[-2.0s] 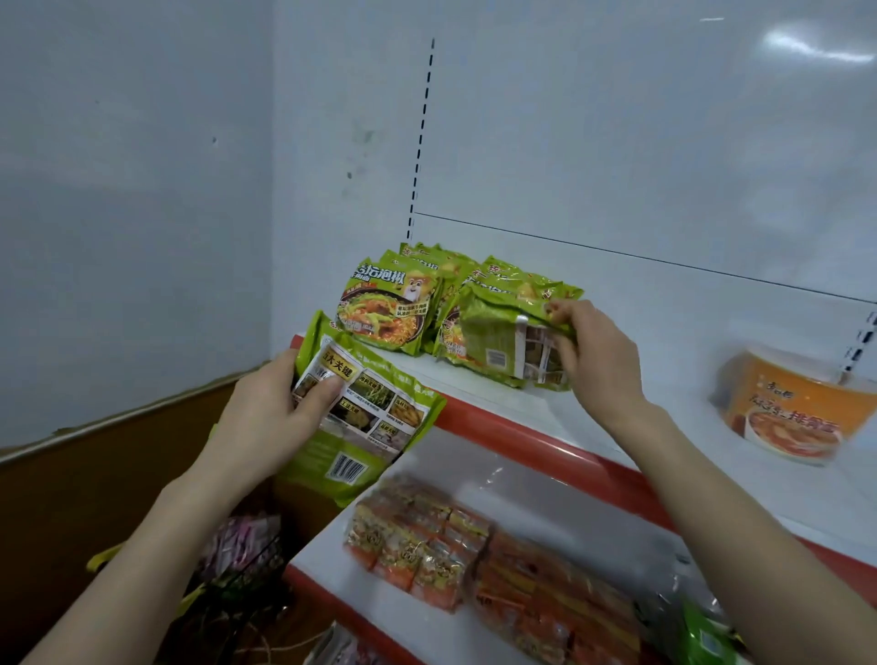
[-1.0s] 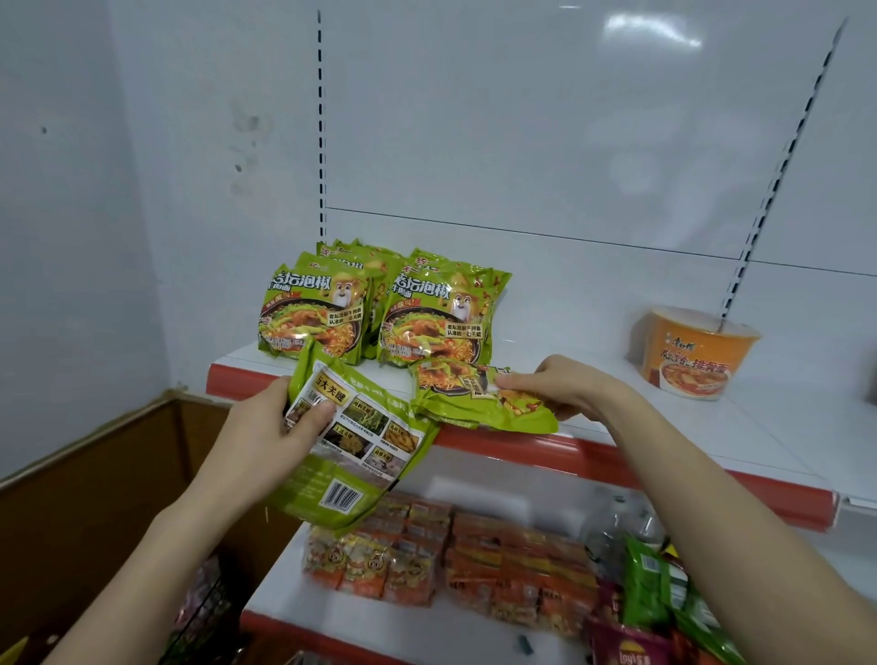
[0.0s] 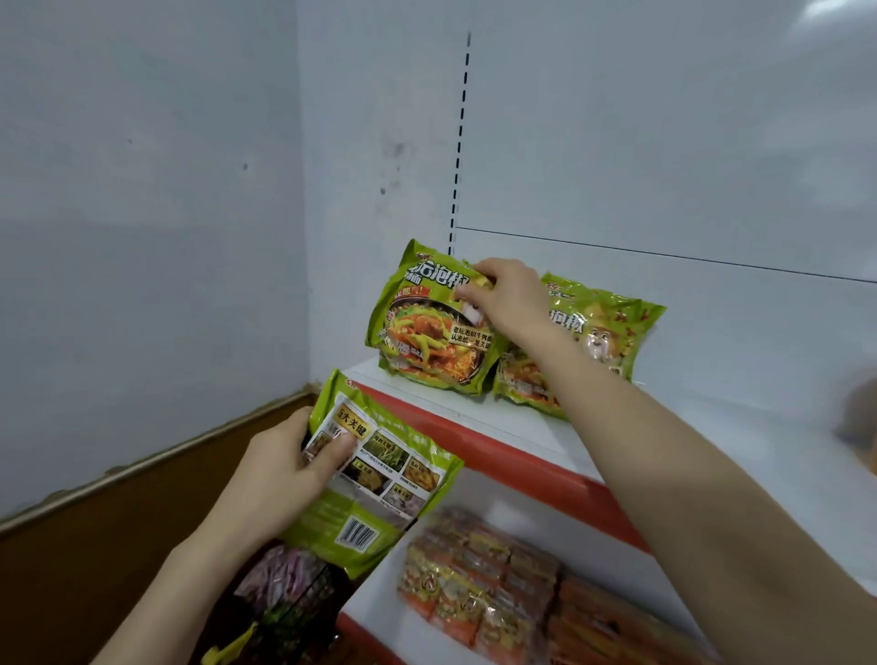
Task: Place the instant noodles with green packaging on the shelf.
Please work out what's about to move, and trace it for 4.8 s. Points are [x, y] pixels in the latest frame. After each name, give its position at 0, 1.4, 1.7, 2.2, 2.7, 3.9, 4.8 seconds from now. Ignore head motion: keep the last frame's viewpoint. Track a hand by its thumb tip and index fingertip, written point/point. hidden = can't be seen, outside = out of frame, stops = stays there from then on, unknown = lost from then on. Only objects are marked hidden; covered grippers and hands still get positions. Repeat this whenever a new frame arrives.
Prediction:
green instant noodle packet: [436, 322] [550, 362] [543, 368] [547, 368] [555, 365] stops
green instant noodle packet: [370, 477] [433, 486] [428, 491] [428, 485] [505, 447] [717, 325] [702, 362]
left hand: [356, 431]/[348, 432] [416, 438]/[413, 431] [411, 441]/[410, 431] [411, 443]/[410, 427] [512, 474]/[509, 404] [684, 370]/[672, 354] [620, 443]/[595, 462]
right hand: [452, 279]/[469, 261] [562, 326]/[581, 308] [555, 337]/[572, 308] [571, 318]/[587, 303] [554, 372]/[538, 399] [756, 357]/[745, 345] [727, 355]/[725, 347]

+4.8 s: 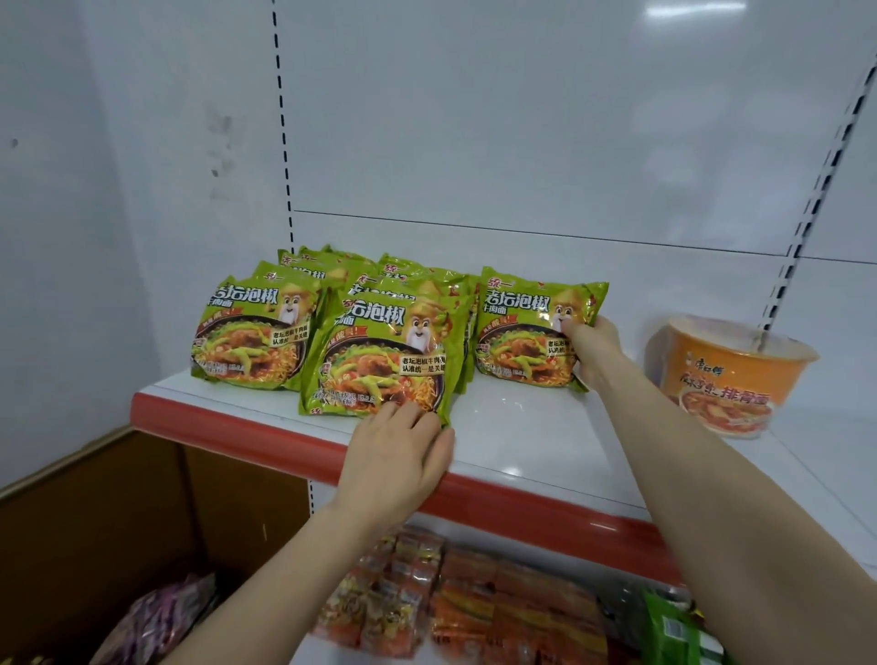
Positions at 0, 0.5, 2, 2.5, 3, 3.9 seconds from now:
green instant noodle packet: [534, 332] [533, 334] [505, 374] stops
left hand: [444, 424]/[426, 446] [441, 424]/[429, 444] outside outside outside outside
right hand: [554, 322]/[554, 316] [533, 330]/[564, 332] [265, 631]/[283, 587] outside outside outside

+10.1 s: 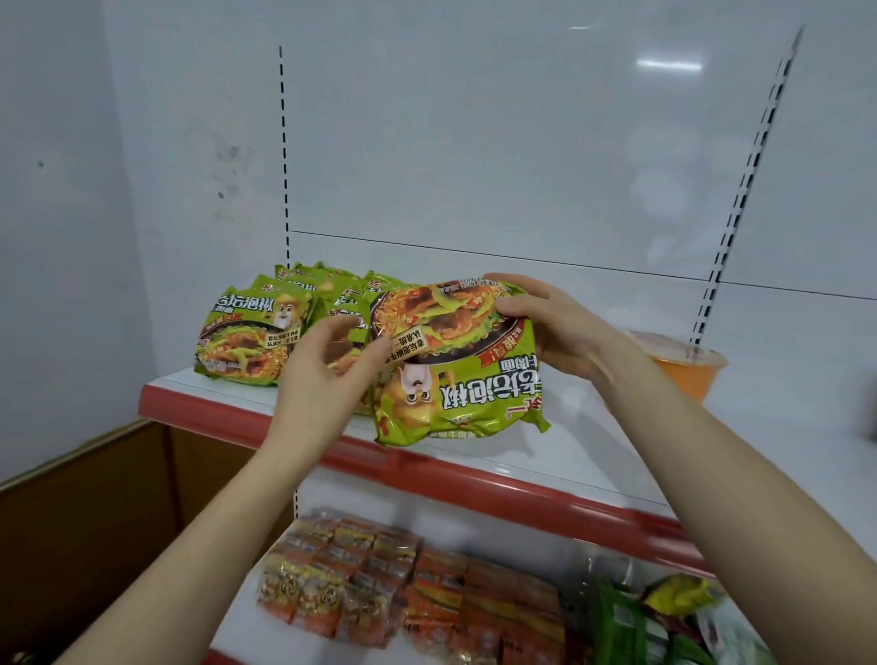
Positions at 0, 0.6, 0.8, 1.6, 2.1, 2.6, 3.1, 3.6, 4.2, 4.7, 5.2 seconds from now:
green instant noodle packet: [455, 359] [427, 285] [466, 282] [486, 357] [488, 358] [492, 357] stops
left hand: [388, 337]/[366, 312] [413, 316]/[388, 310] [450, 333]/[422, 321] [473, 460]/[442, 446] [470, 460]/[441, 449] [478, 460]/[438, 437] outside outside outside outside outside
right hand: [485, 315]/[477, 286] [508, 306]/[469, 324] [493, 313]/[497, 305] [508, 326]/[534, 305] [497, 368]/[535, 335] [524, 326]/[547, 334] [283, 480]/[294, 461] outside outside outside outside

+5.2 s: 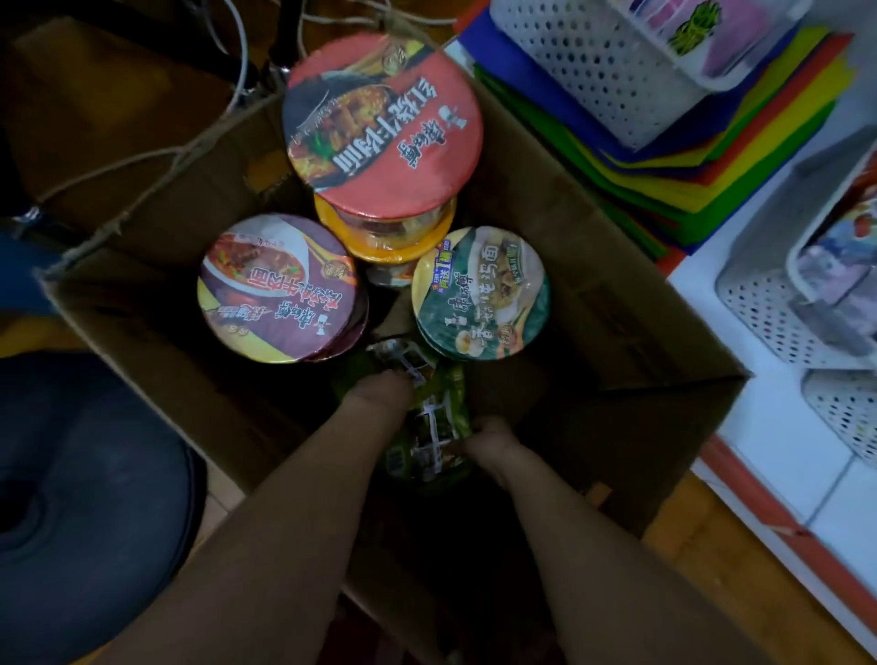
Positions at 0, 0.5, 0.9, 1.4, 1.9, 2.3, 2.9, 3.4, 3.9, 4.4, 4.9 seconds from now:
green instant noodle packet: [391, 367] [414, 433] hidden hidden hidden hidden hidden hidden hidden hidden hidden
green instant noodle packet: [432, 432] [554, 552] hidden hidden hidden hidden hidden hidden hidden hidden hidden
left hand: [394, 393]/[395, 384] [339, 442]/[352, 403] unknown
right hand: [445, 449]/[451, 444] [570, 492]/[535, 459] unknown

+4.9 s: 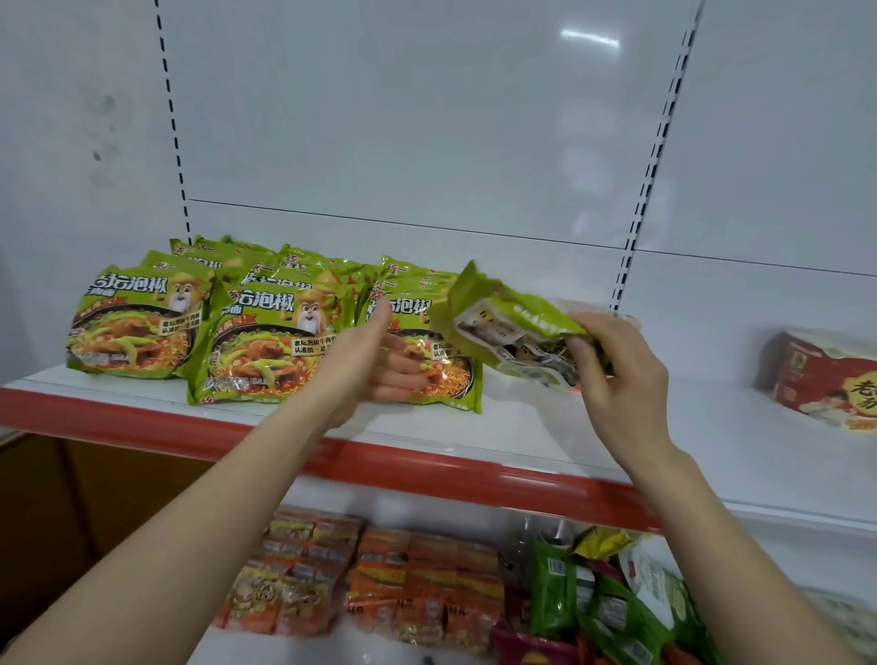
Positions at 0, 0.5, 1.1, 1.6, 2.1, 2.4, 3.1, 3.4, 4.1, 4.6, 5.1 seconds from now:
green instant noodle packet: [518, 333] [409, 353] [394, 329] [414, 292] [440, 350] [426, 351] [420, 344] [409, 341] [409, 341] hidden hidden
left hand: [397, 302]/[414, 349] [337, 340]/[336, 316] [288, 320]/[311, 327] [367, 329]/[346, 299] [342, 452]/[318, 429] [341, 447]/[319, 432] [344, 446]/[312, 439] [346, 454]/[314, 433] outside outside outside
right hand: [574, 335]/[563, 315] [470, 414]/[454, 383] [425, 351]/[440, 326] [428, 322]/[430, 317] [454, 362]/[473, 352] [431, 376]/[456, 351] [429, 370]/[456, 361] [481, 328]/[498, 319] [51, 604]/[61, 572] outside outside

